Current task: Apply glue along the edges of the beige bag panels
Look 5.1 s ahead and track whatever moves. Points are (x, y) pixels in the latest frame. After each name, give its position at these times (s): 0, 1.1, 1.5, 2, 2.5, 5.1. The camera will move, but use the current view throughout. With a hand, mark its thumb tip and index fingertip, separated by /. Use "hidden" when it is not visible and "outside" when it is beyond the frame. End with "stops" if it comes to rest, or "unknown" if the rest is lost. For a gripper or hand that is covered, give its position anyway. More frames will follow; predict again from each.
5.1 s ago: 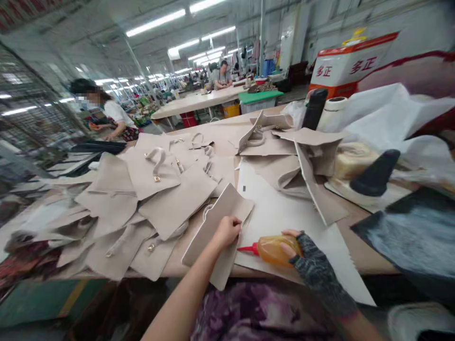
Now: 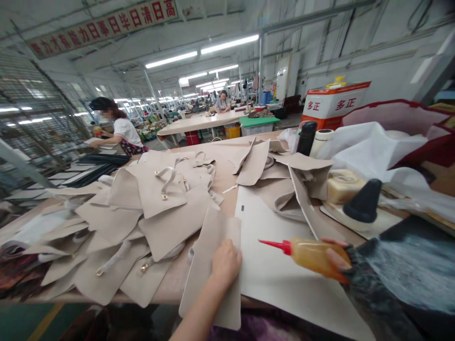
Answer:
glue squeeze bottle with red nozzle: (314, 257) (268, 227) (267, 225) (268, 227) (269, 239) hidden
left hand: (237, 251)/(233, 249) (231, 249)/(237, 242) (231, 249)/(238, 243) (232, 249)/(239, 243) (232, 249)/(239, 243) (204, 251)/(204, 251)
right hand: (332, 252)/(325, 243) (273, 225)/(273, 216) (272, 219)/(272, 212) (273, 221)/(273, 215) (275, 231)/(274, 224) unknown

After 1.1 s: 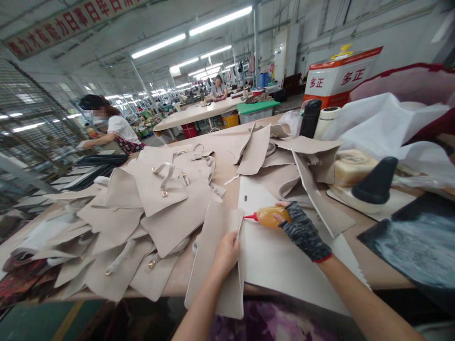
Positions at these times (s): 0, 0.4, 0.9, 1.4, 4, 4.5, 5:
glue squeeze bottle with red nozzle: (272, 217) (271, 215) (272, 218) (274, 229) hidden (313, 250) (316, 251)
beige bag panel: (218, 258) (217, 258) (218, 257) (217, 257) (221, 264) (225, 256) (237, 264)
left hand: (235, 241)/(241, 233) (236, 241)/(242, 234) (236, 241)/(243, 235) (237, 241)/(243, 234) (207, 247)/(208, 246) (201, 247)/(200, 240) (219, 266)/(211, 250)

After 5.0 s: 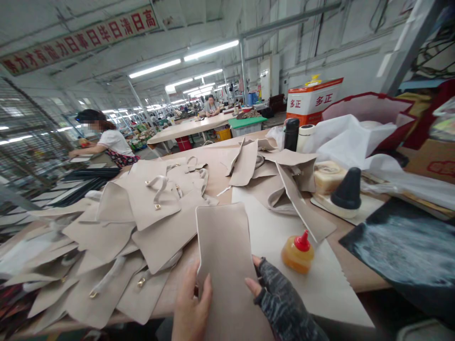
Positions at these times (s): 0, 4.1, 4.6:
glue squeeze bottle with red nozzle: (298, 254) (309, 268) (301, 248)
beige bag panel: (227, 273) (279, 157) (279, 157)
beige bag panel: (169, 235) (221, 264) (221, 259)
left hand: (210, 276)/(203, 260) (241, 260)/(248, 255) (242, 257)/(251, 252)
right hand: (245, 273)/(242, 254) (324, 257)/(316, 251) (308, 244)/(309, 235)

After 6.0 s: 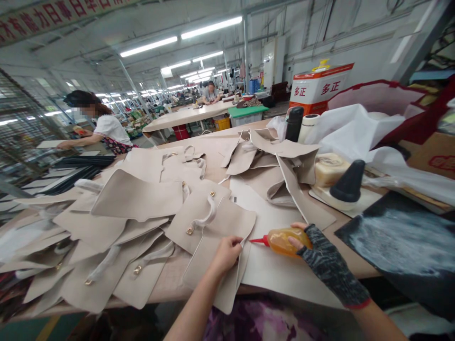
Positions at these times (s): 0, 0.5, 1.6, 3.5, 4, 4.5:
glue squeeze bottle with red nozzle: (287, 242) (287, 261) (307, 279) hidden (308, 253) (308, 253)
beige bag panel: (220, 249) (220, 250) (221, 252) (229, 250) (236, 268) (237, 274)
left hand: (240, 248)/(249, 243) (241, 248)/(248, 242) (244, 249)/(247, 242) (206, 242)/(200, 232) (215, 260)/(208, 256) (214, 279)/(212, 275)
right hand: (293, 237)/(294, 227) (294, 255)/(293, 244) (318, 267)/(304, 261) unknown

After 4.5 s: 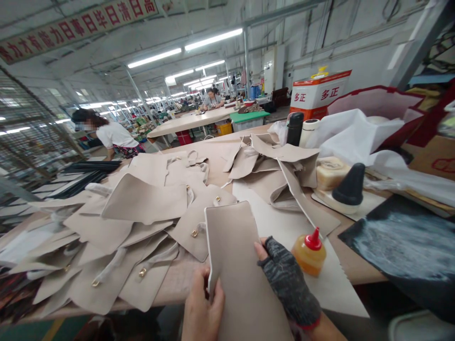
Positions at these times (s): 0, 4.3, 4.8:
glue squeeze bottle with red nozzle: (309, 254) (308, 249) (291, 239)
beige bag panel: (240, 275) (269, 150) (269, 150)
beige bag panel: (197, 223) (225, 246) (223, 246)
left hand: (218, 279)/(216, 276) (246, 251)/(243, 250) (238, 243)/(244, 246)
right hand: (255, 243)/(252, 247) (318, 244)/(320, 238) (297, 238)/(299, 228)

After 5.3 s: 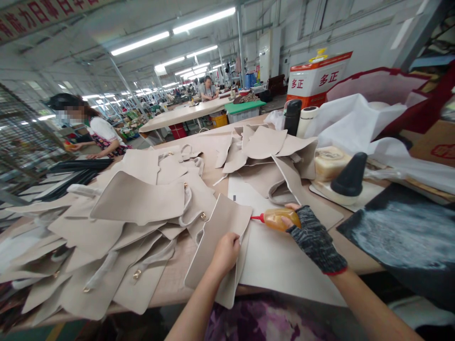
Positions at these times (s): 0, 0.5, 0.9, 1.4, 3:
glue squeeze bottle with red nozzle: (280, 220) (280, 215) (282, 218) (283, 230) (325, 256)
right hand: (286, 217)/(286, 205) (288, 213)/(287, 201) (288, 214)/(288, 204) (289, 225)/(289, 215) (338, 252)/(312, 252)

